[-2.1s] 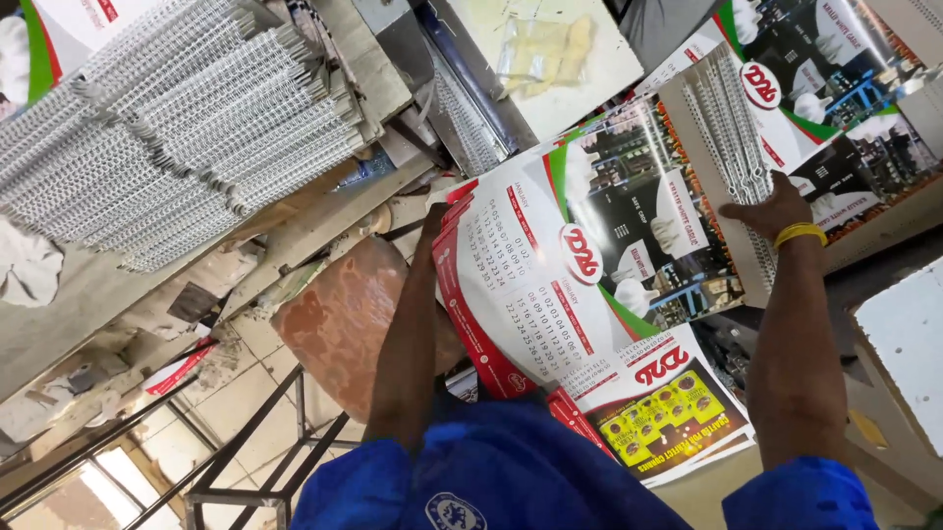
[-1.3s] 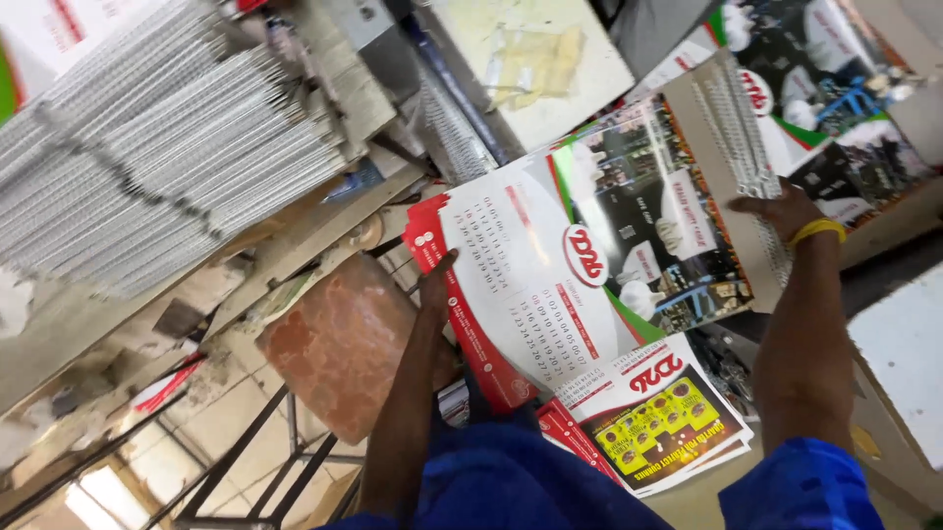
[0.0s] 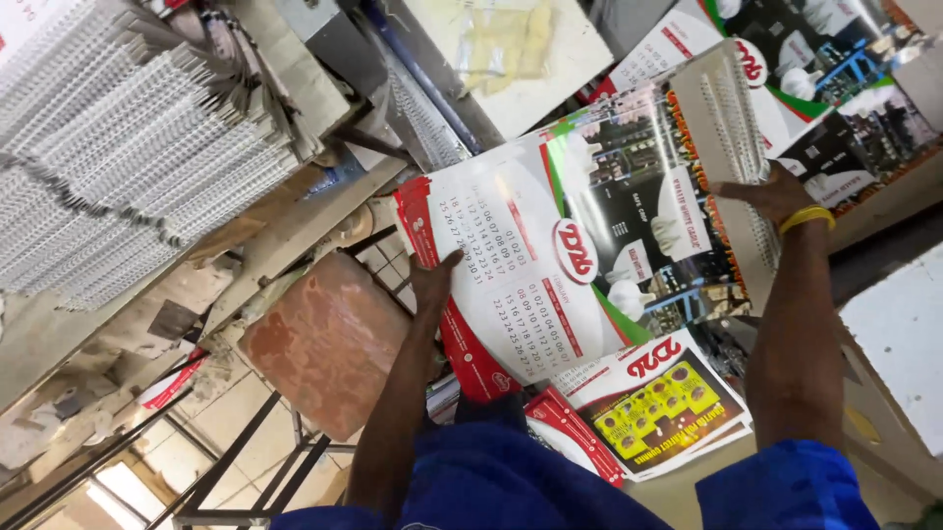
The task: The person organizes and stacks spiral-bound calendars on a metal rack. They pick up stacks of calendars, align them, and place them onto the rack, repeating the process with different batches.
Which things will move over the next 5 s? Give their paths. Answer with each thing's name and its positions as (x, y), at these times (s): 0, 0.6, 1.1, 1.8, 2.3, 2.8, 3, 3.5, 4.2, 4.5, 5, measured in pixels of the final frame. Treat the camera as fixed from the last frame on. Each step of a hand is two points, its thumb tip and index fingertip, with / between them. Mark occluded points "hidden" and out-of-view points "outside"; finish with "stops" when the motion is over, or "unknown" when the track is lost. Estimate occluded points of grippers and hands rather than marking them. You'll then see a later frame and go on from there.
stack of spiral-bound garlic calendars: (597, 236) (615, 275) (615, 218) (634, 236) (622, 211) (612, 200) (619, 207) (633, 173) (661, 206) (651, 417) outside
left hand: (462, 252)/(431, 245) (466, 248)/(453, 224) (387, 240)/(368, 203) (373, 222)/(314, 157) (373, 198)/(352, 156) (372, 191)/(357, 174) (381, 187)/(365, 158) (401, 168)/(378, 114) (468, 201)/(430, 163) (495, 423)/(468, 381) outside
right hand: (715, 185)/(777, 162) (739, 291)/(813, 286) (709, 336)/(754, 326) (746, 346)/(785, 318) (769, 339)/(839, 302) (776, 332)/(801, 319) (782, 341)/(801, 347) (783, 322)/(810, 321) (746, 332)/(788, 325) outside/(761, 529) outside

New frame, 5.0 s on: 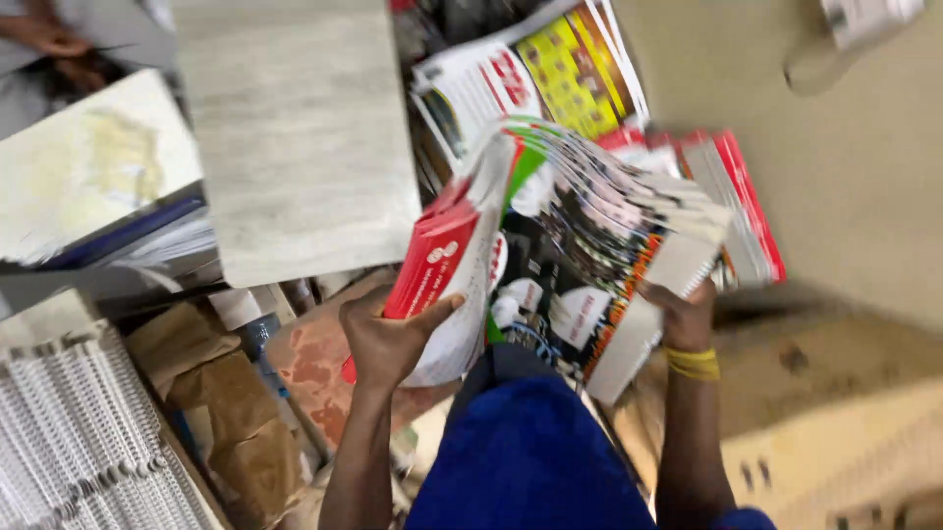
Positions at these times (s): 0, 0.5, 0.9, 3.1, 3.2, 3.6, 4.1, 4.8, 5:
stack of spiral-bound garlic calendars: (538, 250) (597, 357) (611, 359) (665, 245) (662, 250) (652, 260) stops
left hand: (461, 303)/(422, 318) (530, 411)/(493, 425) (537, 400)/(502, 417) (571, 287)/(538, 283) (566, 290)/(532, 287) (587, 291)/(544, 286) (552, 271)/(519, 250) (560, 257)/(539, 229) (584, 246)/(557, 218)
right hand: (638, 291)/(665, 260) (640, 407)/(659, 406) (640, 391)/(656, 397) unknown

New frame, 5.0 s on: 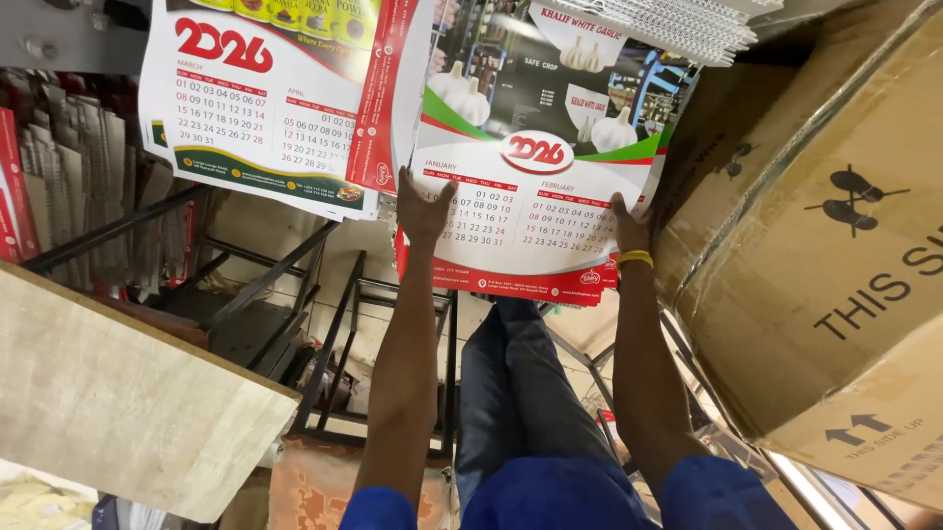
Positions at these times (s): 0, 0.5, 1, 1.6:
stack of spiral-bound garlic calendars: (545, 125) (554, 127) (551, 133) (518, 300)
left hand: (457, 180)/(403, 169) (481, 177)/(413, 158) (459, 239)/(406, 223) outside
right hand: (611, 191)/(650, 206) (605, 194)/(645, 202) (575, 232)/(626, 216) (387, 347)/(364, 329)

